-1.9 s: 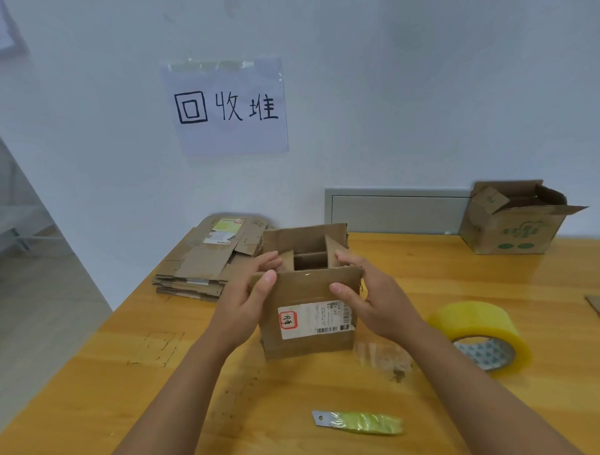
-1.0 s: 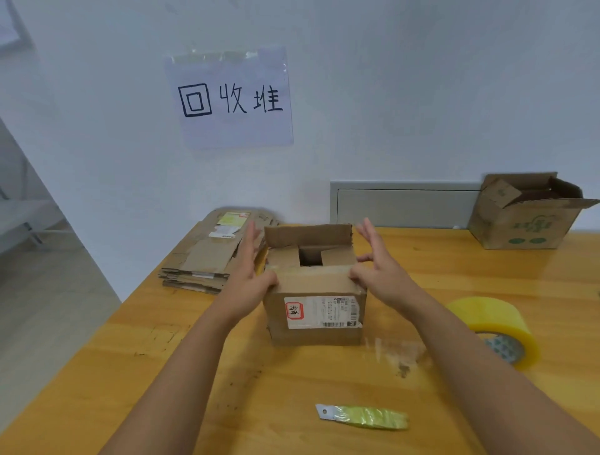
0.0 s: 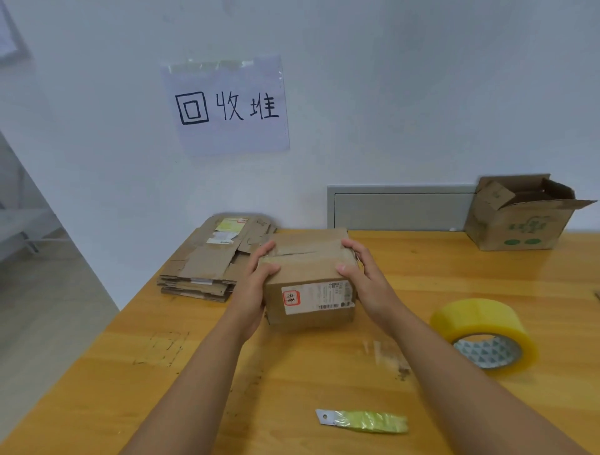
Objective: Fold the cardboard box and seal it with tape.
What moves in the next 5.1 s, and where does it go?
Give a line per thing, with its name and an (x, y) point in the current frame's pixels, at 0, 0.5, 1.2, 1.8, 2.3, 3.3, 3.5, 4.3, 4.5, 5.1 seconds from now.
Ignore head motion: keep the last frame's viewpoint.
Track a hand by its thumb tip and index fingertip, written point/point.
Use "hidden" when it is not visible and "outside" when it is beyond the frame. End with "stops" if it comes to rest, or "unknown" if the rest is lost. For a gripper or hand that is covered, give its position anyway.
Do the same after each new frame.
small cardboard box with white label: (307, 278) (309, 320) (307, 313) stops
yellow packing tape roll: (484, 337) (484, 337) (484, 337) (484, 337) (484, 337) (514, 340) (504, 343) (469, 343) (468, 344) (423, 324)
left hand: (277, 265)/(278, 242) (280, 309)/(280, 286) (295, 307)/(295, 302) (309, 316)/(297, 303) (335, 327)/(314, 294) (330, 324)/(312, 299) (332, 324)/(315, 293) (335, 327)/(317, 290) (334, 326)/(316, 292) (320, 337)/(310, 284)
right hand: (337, 265)/(337, 242) (334, 319)/(338, 290) (322, 319)/(316, 286) (322, 324)/(333, 286) (401, 313)/(411, 282) (450, 318)/(465, 328) (449, 311)/(472, 322) (450, 297)/(461, 316) (417, 305)/(457, 319) (408, 281)/(434, 300)

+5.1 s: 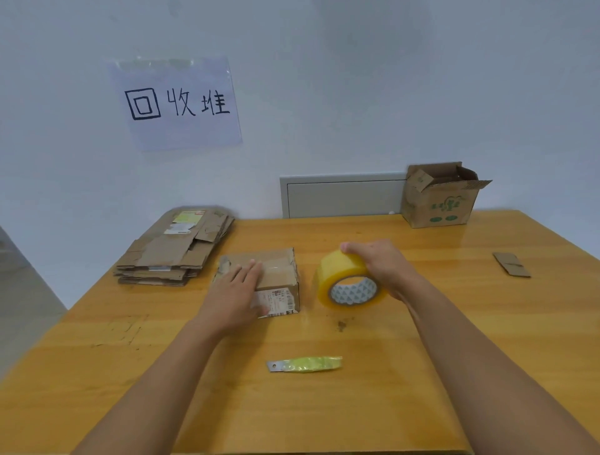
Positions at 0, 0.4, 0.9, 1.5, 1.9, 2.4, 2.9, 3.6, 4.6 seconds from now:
small cardboard box with white label: (262, 283) (251, 274) (254, 269) (283, 278) (290, 283) stops
yellow packing tape roll: (352, 281) (347, 275) (319, 268) (316, 207) (304, 207) (307, 213) (321, 241) stops
left hand: (270, 304)/(261, 259) (259, 292)/(251, 254) (253, 285)/(251, 252) (276, 294)/(272, 262) (242, 257)/(273, 270) (267, 257)/(268, 266) (260, 254)/(266, 265) (238, 256)/(243, 257) (250, 277)/(248, 276)
right hand: (338, 246)/(359, 259) (331, 237)/(347, 259) (303, 228)/(325, 245) (310, 160)/(311, 176) (306, 162)/(309, 181) (308, 170)/(307, 184) (322, 202)/(319, 213) (336, 247)/(332, 217) (334, 249)/(339, 212)

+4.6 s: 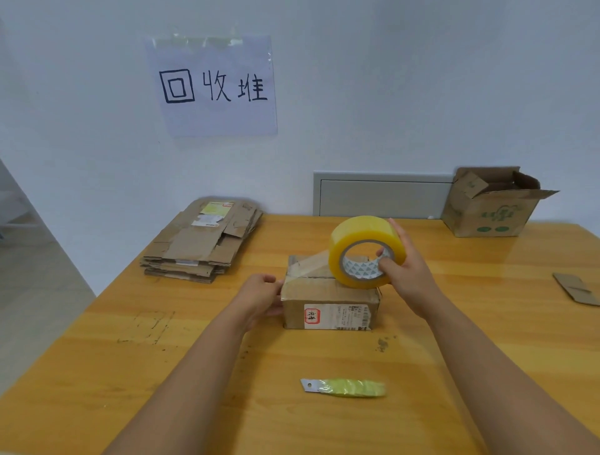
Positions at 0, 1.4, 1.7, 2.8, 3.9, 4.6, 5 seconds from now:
small cardboard box with white label: (330, 295) (327, 291) (324, 290) (317, 283) (297, 281) (287, 283) (275, 286)
yellow packing tape roll: (367, 252) (354, 250) (361, 248) (395, 276) (399, 279) (407, 279) (410, 277)
left hand: (283, 281)/(280, 280) (308, 280)/(302, 256) (326, 291)/(303, 260) (374, 301)/(353, 258) (346, 291)/(342, 262) (339, 291)/(337, 262) (324, 296)/(321, 270)
right hand: (379, 259)/(388, 218) (360, 263)/(389, 223) (376, 254)/(395, 218) (410, 283)/(424, 245) (416, 285)/(433, 257) (415, 289)/(439, 266) (420, 282)/(443, 267)

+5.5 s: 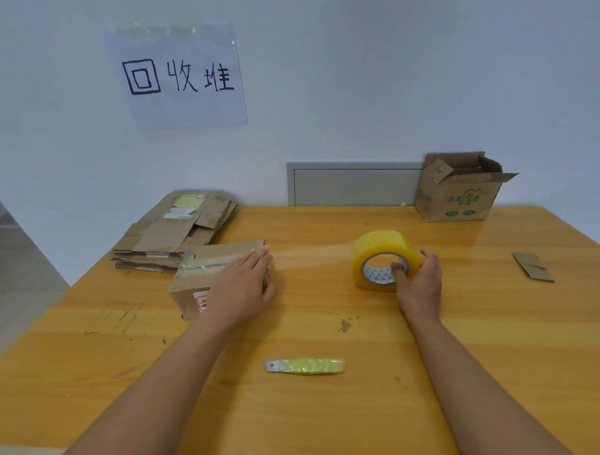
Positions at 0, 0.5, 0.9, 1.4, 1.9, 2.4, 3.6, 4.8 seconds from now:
yellow packing tape roll: (386, 261) (375, 259) (375, 259) (375, 259) (343, 260) (326, 264) (332, 258) (332, 258)
blade with yellow taped handle: (305, 366) (300, 365) (329, 280) (306, 242) (341, 222) (316, 235) (287, 269) (312, 327)
right hand: (396, 262)/(422, 250) (302, 371)/(312, 355) (325, 294)/(326, 278) (302, 255)/(300, 239) (337, 234)/(338, 220) (319, 250)/(312, 236) (280, 275)/(281, 257) (324, 329)/(323, 326)

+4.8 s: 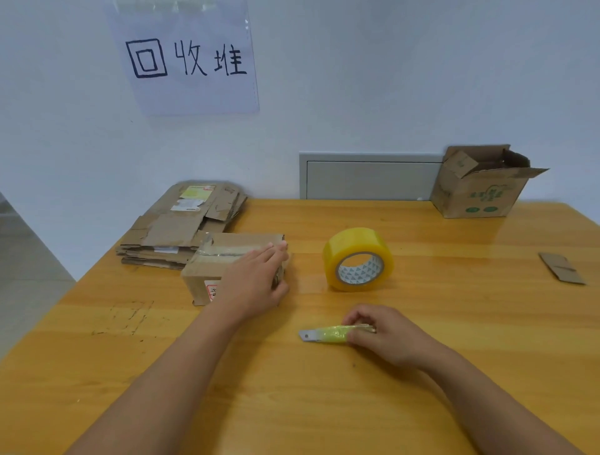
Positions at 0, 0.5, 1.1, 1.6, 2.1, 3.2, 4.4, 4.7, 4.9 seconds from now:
small cardboard box with white label: (232, 267) (218, 277) (212, 281) (214, 278) (245, 238) (275, 235) (281, 229) stops
yellow packing tape roll: (357, 260) (357, 260) (357, 260) (357, 260) (357, 260) (357, 260) (396, 257) (397, 262) (395, 262)
left hand: (286, 277)/(288, 255) (249, 316)/(257, 297) (254, 293)/(246, 287) (253, 299)/(244, 297) (261, 277)/(252, 271) (274, 251)/(273, 248) (314, 280)/(316, 280) (312, 280)/(313, 276) (297, 276)/(307, 273)
right hand: (346, 333)/(345, 330) (261, 287)/(255, 263) (260, 291)/(264, 282) (259, 294)/(247, 282) (275, 275)/(271, 263) (289, 240)/(289, 233) (382, 236)/(390, 234) (363, 232)/(374, 244) (361, 238)/(372, 240)

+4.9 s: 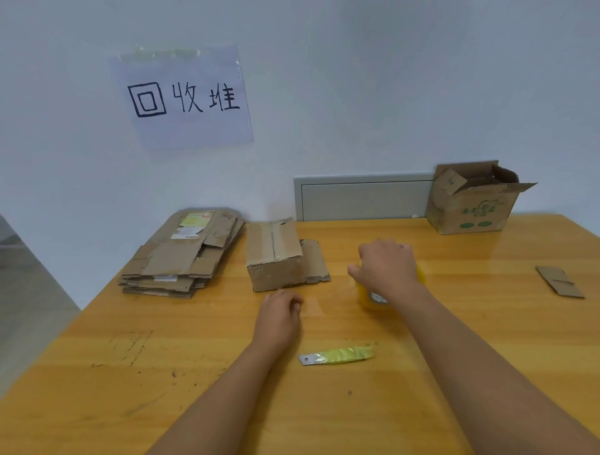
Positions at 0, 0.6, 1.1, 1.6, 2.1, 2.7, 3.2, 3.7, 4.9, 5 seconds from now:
yellow packing tape roll: (386, 284) (355, 282) (359, 281) (343, 260) (338, 254) (336, 246) (330, 248) (335, 257) (339, 258) (341, 262)
left hand: (293, 300)/(303, 297) (303, 301)/(314, 294) (279, 298)/(286, 302) (256, 280)/(256, 264) (245, 268)/(248, 258) (250, 255)/(240, 250) (249, 257)/(235, 251) (254, 264)/(243, 257) (286, 276)/(293, 257) (286, 279)/(294, 260)
right hand: (353, 260)/(365, 262) (337, 253)/(356, 259) (345, 264)/(360, 268) (337, 236)/(351, 242) (329, 227)/(343, 236) (317, 220)/(330, 223) (309, 223)/(320, 220) (311, 231)/(324, 233) (319, 234)/(332, 236) (322, 237)/(335, 239)

